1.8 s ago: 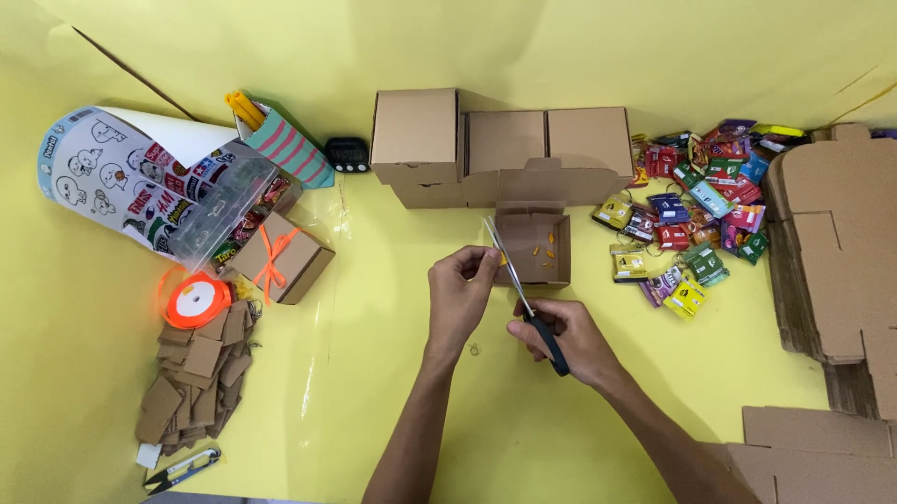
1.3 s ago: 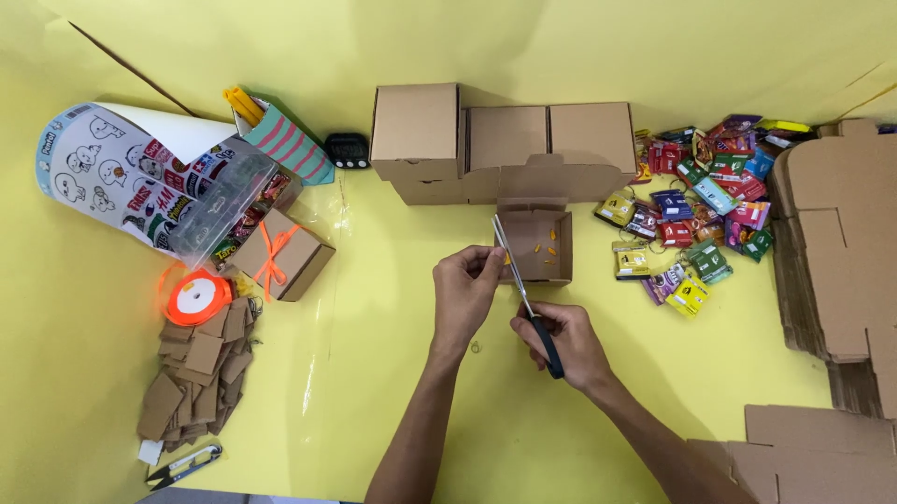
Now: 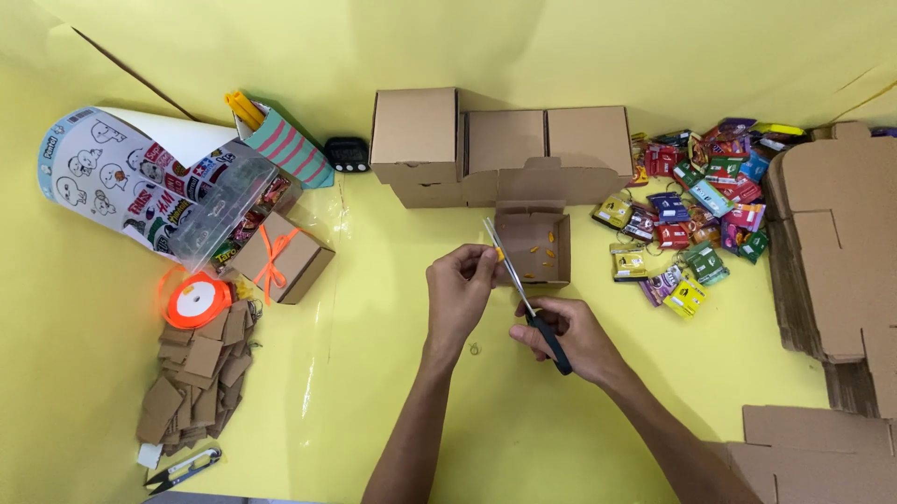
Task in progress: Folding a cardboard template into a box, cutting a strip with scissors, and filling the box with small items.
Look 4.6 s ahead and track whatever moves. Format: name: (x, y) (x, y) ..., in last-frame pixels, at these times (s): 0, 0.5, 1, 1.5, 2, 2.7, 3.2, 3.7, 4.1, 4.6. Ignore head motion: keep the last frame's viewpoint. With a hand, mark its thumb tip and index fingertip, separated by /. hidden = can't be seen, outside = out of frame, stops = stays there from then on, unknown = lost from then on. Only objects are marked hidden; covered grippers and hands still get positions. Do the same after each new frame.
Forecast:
black-handled scissors: (528, 307) (531, 306) (530, 309) (531, 307) (531, 308) (532, 309) (527, 308) (526, 308) (494, 311) (420, 283)
short orange strip: (500, 255) (507, 259) (508, 264) (501, 259) (505, 259) (505, 266) (506, 266) (508, 267) (475, 271) hidden
left hand: (493, 255)/(502, 255) (502, 258)/(509, 256) (502, 262)/(510, 262) (492, 256)/(501, 251) (497, 257)/(492, 243) (499, 261)/(490, 254) (501, 257)/(491, 253) (502, 262)/(492, 258) (470, 266)/(468, 254) (388, 262)/(393, 257)
right hand: (512, 333)/(514, 319) (513, 326)/(518, 323) (518, 330)/(520, 338) (514, 331)/(515, 319) (516, 335)/(518, 319) (516, 336)/(518, 329) (511, 326)/(516, 337) (516, 328)/(524, 343) (488, 345)/(490, 344) (413, 312)/(440, 293)

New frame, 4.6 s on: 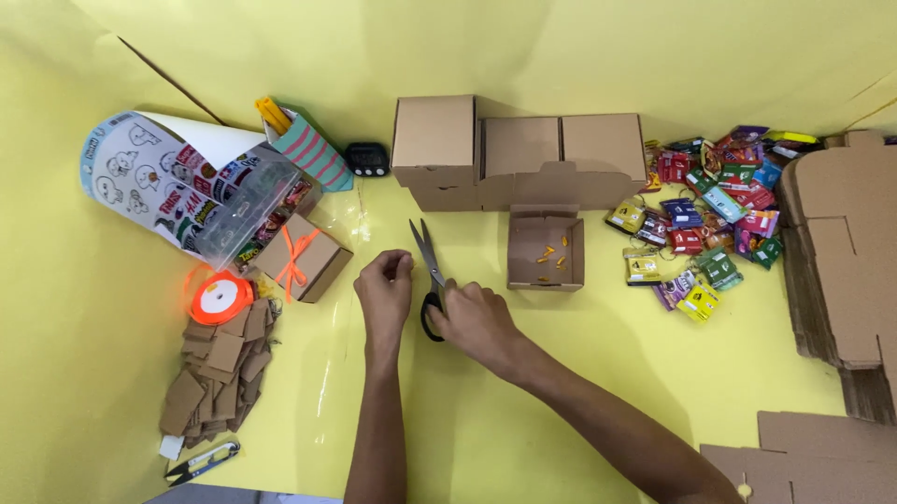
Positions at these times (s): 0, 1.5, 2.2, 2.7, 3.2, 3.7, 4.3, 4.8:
left hand: (406, 261)/(411, 256) (423, 256)/(425, 243) (510, 239)/(511, 229) (509, 241)/(509, 233) (509, 235)/(512, 235) (530, 304)/(536, 303) (524, 263)/(533, 261) (522, 256)/(530, 252)
right hand: (429, 309)/(456, 292) (551, 228)/(547, 227) (563, 262)/(560, 251) (559, 254)/(557, 252) (563, 246)/(560, 247) (570, 286)/(556, 289) (577, 268)/(567, 249) (565, 254)/(563, 249)

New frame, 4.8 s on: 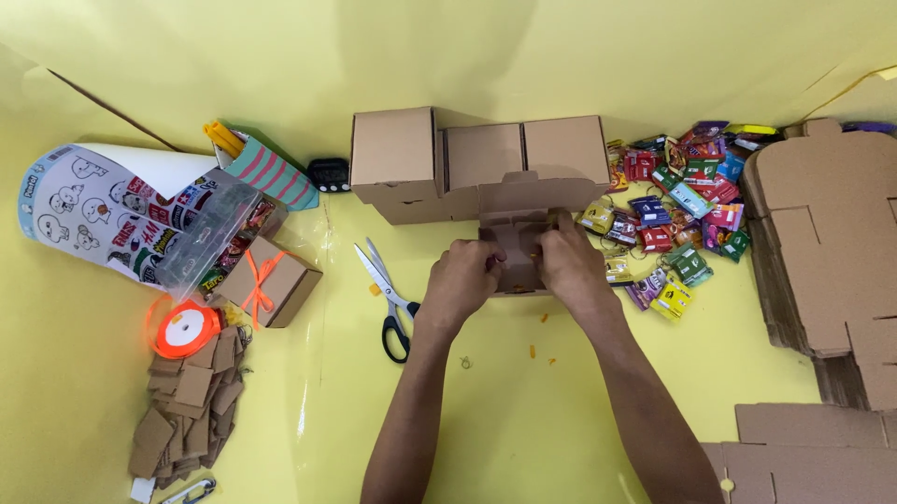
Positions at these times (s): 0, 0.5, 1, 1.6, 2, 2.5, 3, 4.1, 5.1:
left hand: (493, 270)/(502, 265) (496, 262)/(502, 258) (467, 239)/(455, 230) (483, 260)/(478, 239) (484, 252)/(480, 225) (482, 251)/(476, 224) (484, 252)/(479, 227) (484, 252)/(477, 232) (520, 244)/(519, 232)
right hand: (538, 263)/(536, 258) (539, 261)/(531, 264) (541, 283)/(541, 277) (539, 256)/(544, 261) (535, 289)/(524, 299) (517, 265)/(525, 271) (517, 274)/(521, 268) (519, 266)/(522, 271) (525, 232)/(515, 235)

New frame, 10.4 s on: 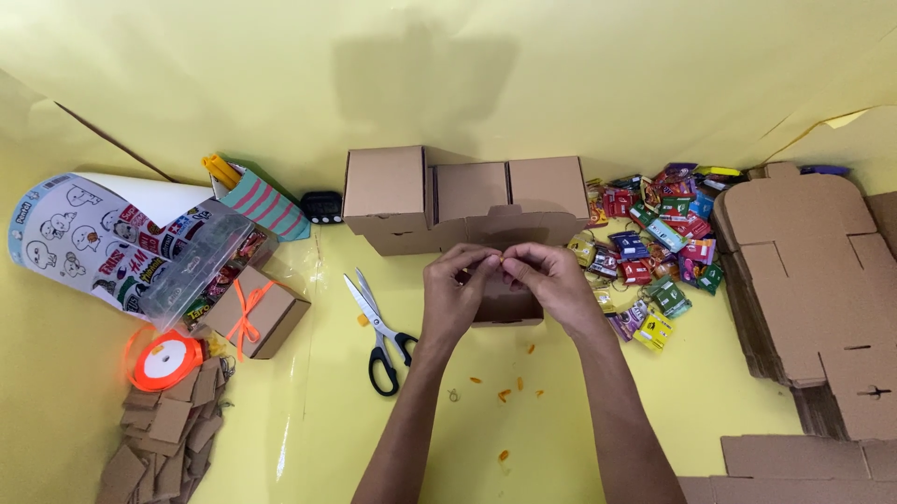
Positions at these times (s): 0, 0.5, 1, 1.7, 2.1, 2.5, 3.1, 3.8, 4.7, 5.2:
left hand: (497, 258)/(504, 254) (502, 260)/(507, 254) (501, 263)/(504, 259) (503, 259)/(506, 249) (494, 251)/(498, 253) (497, 280)/(499, 279) (503, 274)/(516, 251) (486, 290)/(490, 299) (490, 292)/(496, 297) (471, 296)/(474, 305)
right hand: (507, 261)/(499, 256) (510, 255)/(499, 258) (517, 249)/(505, 253) (508, 247)/(498, 257) (498, 263)/(492, 266) (512, 252)/(509, 257) (516, 273)/(509, 280) (505, 288)/(486, 269) (505, 294)/(485, 276) (527, 281)/(511, 272)

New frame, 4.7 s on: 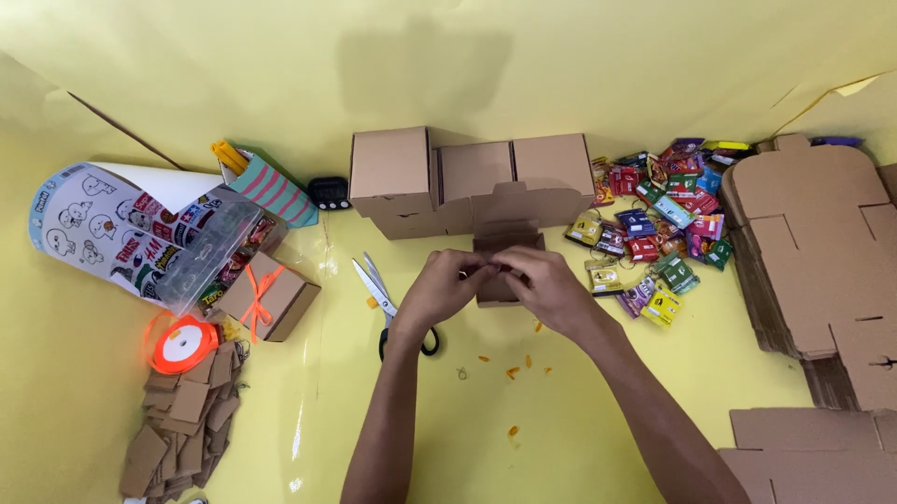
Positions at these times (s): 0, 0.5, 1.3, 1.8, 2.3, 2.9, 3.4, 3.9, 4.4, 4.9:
left hand: (491, 272)/(496, 277) (473, 278)/(477, 287) (477, 276)/(481, 281) (483, 278)/(492, 275) (485, 272)/(494, 272) (486, 275)/(495, 279) (473, 279)/(479, 283) (483, 275)/(491, 276) (464, 292)/(476, 252) (486, 272)/(493, 276)
right hand: (506, 274)/(486, 257) (527, 261)/(512, 252) (525, 261)/(510, 249) (500, 266)/(491, 261) (511, 255)/(502, 252) (501, 270)/(487, 262) (525, 253)/(510, 245) (499, 270)/(488, 264) (506, 264)/(495, 258) (513, 257)/(500, 253)

